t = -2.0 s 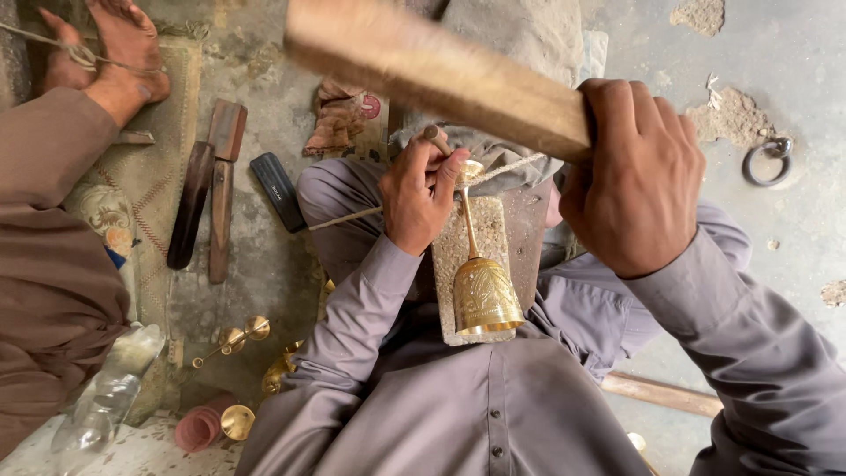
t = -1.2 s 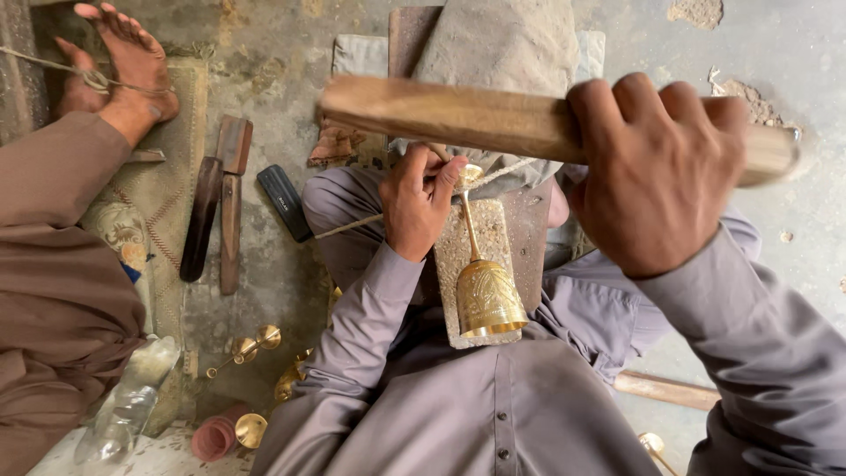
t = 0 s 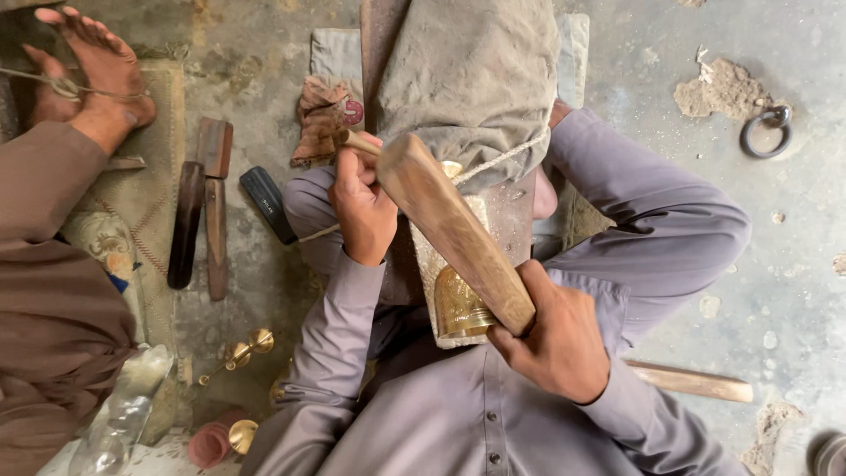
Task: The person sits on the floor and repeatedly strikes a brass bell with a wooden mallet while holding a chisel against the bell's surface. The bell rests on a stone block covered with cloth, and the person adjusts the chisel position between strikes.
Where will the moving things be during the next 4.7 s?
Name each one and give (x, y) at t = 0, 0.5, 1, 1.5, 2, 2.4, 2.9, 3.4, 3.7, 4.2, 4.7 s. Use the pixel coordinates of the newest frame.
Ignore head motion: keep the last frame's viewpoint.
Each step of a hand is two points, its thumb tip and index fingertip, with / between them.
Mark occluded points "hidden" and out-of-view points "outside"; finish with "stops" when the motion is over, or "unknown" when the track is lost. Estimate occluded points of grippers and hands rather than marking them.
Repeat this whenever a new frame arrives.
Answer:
wooden mallet bar: (459, 235) (551, 184) (666, 110) (645, 99) (618, 157) (606, 179) (606, 140) (637, 158) (619, 128) (686, 96) (691, 102)
small metal chisel: (360, 144) (448, 143) (469, 135) (473, 133) (476, 136) (477, 145) (460, 131) (461, 138) (465, 133) stops
left hand: (404, 159)/(381, 144) (463, 155)/(451, 139) (479, 155)/(465, 121) (481, 153)/(470, 119) (484, 153)/(481, 118) (486, 154)/(481, 124) (472, 148)/(461, 108) (473, 147)/(462, 118) (475, 146)/(464, 115) (477, 145)/(467, 111) (480, 144)/(469, 108)
right hand: (498, 330)/(519, 290) (540, 282)/(577, 228) (623, 172)/(649, 149) (636, 169)/(652, 128) (634, 179)/(637, 136) (626, 200)/(627, 161) (589, 209)/(633, 180) (654, 173)/(651, 145) (644, 167)/(654, 127) (633, 157)/(668, 107) (643, 155)/(675, 93)

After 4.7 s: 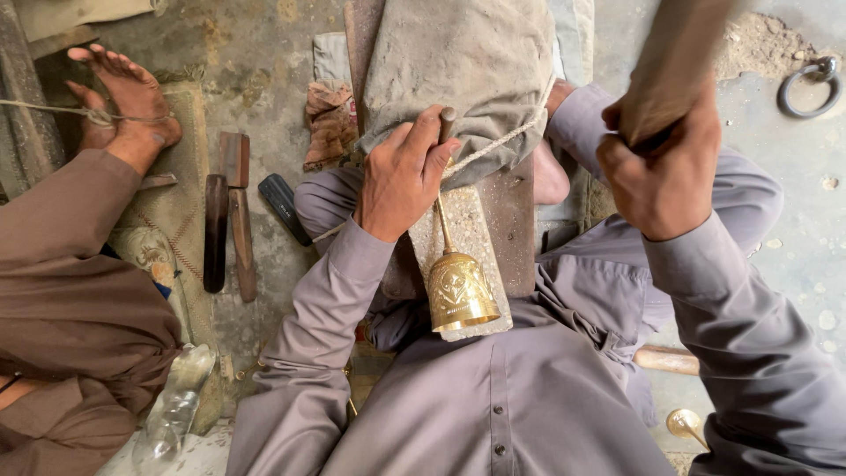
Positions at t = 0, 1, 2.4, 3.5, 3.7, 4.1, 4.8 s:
wooden mallet bar: (668, 73) (617, 116) (616, 129) (607, 165) (602, 168) (526, 242) (567, 250)
small metal chisel: (446, 128) (447, 130) (424, 138) (429, 142) (428, 146) (414, 147) (403, 143)
left hand: (456, 141)/(442, 106) (459, 143)/(444, 108) (439, 148)/(419, 128) (440, 153)/(426, 126) (440, 155)/(427, 134) (428, 154)/(418, 132) (424, 153)/(404, 134)
right hand: (621, 137)/(649, 64) (642, 141)/(646, 110) (607, 118)/(603, 86) (615, 168)/(611, 128) (618, 177)/(603, 133) (551, 265)/(551, 219) (540, 306)/(546, 260)

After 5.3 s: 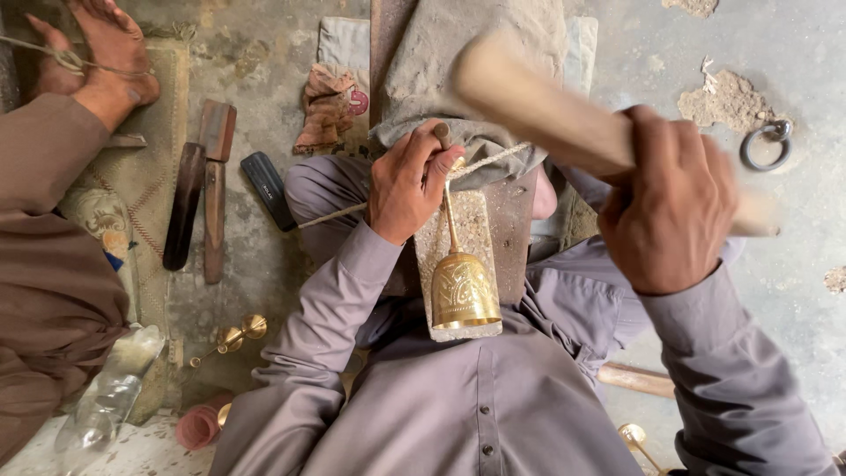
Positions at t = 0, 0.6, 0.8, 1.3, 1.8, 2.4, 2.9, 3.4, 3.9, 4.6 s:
wooden mallet bar: (608, 143) (611, 128) (608, 109) (647, 144) (646, 139) (615, 117) (628, 153) (624, 175) (611, 160) (573, 98)
right hand: (627, 153)/(637, 132) (633, 145)/(630, 130) (640, 148)/(632, 128) (578, 147)/(639, 124) (607, 137)/(639, 124) (647, 141)/(655, 120) (612, 151)/(641, 152) (646, 186)/(649, 146) (621, 165)/(616, 129) (626, 141)/(601, 84)

